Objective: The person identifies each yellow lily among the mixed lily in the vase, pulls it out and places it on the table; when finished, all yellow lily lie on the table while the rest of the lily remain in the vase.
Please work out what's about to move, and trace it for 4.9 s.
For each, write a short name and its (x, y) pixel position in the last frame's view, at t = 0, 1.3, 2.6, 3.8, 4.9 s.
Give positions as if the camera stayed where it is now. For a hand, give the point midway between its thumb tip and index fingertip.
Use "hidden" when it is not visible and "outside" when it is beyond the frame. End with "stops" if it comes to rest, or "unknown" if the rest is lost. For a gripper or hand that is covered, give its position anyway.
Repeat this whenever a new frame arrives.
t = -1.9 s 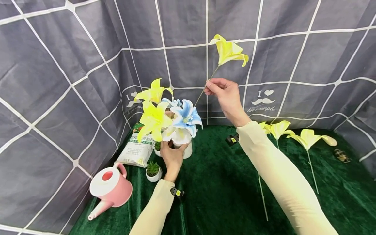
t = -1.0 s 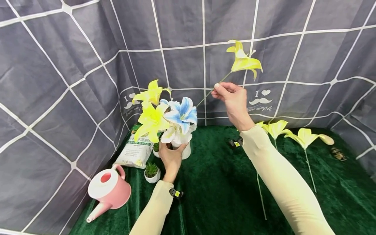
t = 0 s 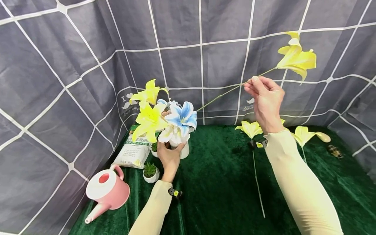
yellow artificial lily: (294, 60) (237, 109) (227, 129) (220, 124) (220, 124)
right hand: (255, 78) (235, 134) (230, 149) (198, 111) (155, 106)

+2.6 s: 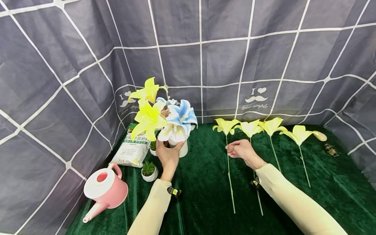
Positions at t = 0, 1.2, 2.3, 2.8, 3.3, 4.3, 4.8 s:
yellow artificial lily: (149, 91) (149, 91) (145, 92) (148, 90) (150, 81) (147, 79) (146, 72)
right hand: (229, 148) (198, 110) (154, 105) (155, 105) (155, 98) (153, 99) (152, 93)

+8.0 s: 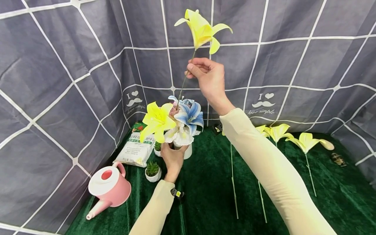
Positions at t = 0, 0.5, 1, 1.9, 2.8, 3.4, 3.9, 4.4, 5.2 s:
yellow artificial lily: (201, 32) (248, 20) (327, 25) (237, 99) (208, 126) (209, 131) stops
yellow artificial lily: (157, 121) (157, 121) (157, 121) (157, 121) (157, 121) (157, 121) (157, 121) (157, 121) (150, 115)
right hand: (189, 64) (215, 51) (271, 49) (233, 123) (208, 144) (208, 149) (214, 144) (195, 132) (166, 122)

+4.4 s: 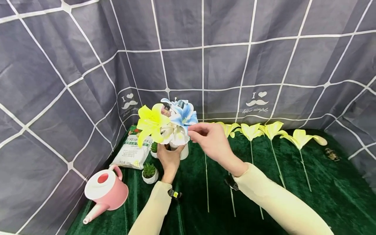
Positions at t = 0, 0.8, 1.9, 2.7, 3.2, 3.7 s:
yellow artificial lily: (152, 123) (144, 117) (144, 110) (155, 92) (205, 72) (284, 78)
right hand: (188, 132) (160, 123) (158, 118) (160, 105) (188, 93) (258, 99)

